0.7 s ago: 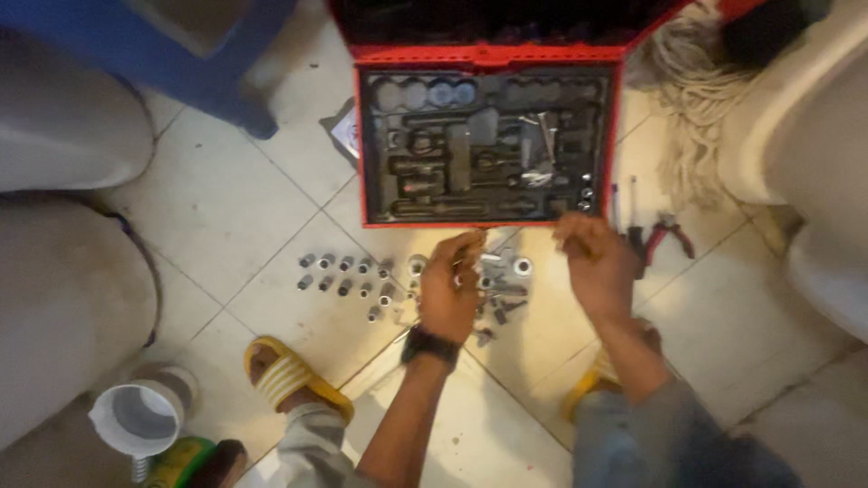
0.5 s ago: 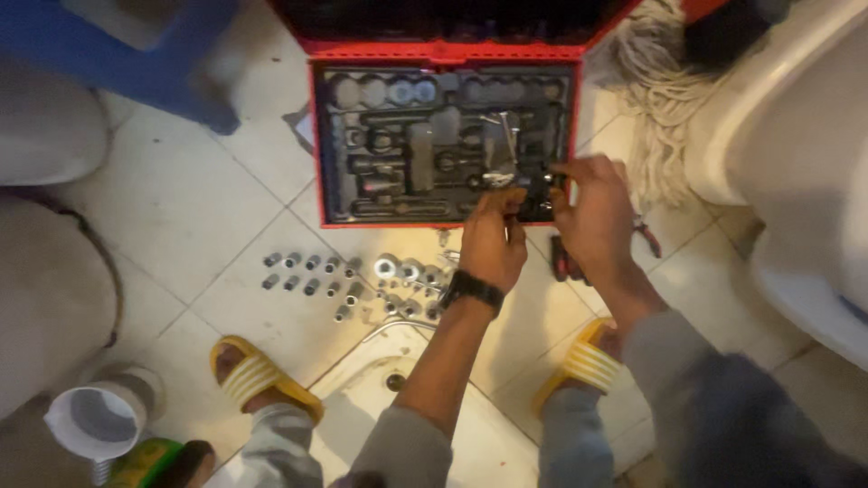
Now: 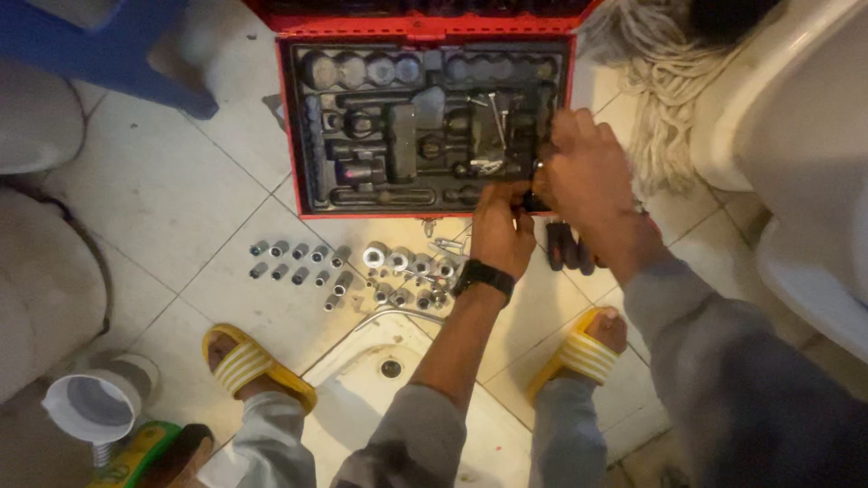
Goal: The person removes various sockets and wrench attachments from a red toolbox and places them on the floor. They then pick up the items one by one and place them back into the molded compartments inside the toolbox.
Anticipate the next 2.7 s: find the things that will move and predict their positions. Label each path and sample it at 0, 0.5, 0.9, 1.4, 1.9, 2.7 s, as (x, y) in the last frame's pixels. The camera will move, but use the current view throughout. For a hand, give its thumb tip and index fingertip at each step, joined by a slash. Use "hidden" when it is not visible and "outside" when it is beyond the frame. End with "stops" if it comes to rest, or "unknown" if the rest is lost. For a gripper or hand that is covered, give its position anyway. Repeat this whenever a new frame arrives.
small chrome socket: (538, 167) (471, 261) (327, 329) (306, 315) (305, 301) (305, 301)
left hand: (517, 214)/(525, 188) (454, 268)/(457, 251) (315, 335)/(307, 322) (288, 311)/(291, 302) (279, 313)/(283, 299) (500, 205)/(506, 191)
right hand: (543, 178)/(551, 161) (456, 282)/(461, 256) (320, 352)/(319, 324) (288, 341)/(280, 310) (297, 350)/(290, 331) (528, 206)/(540, 193)

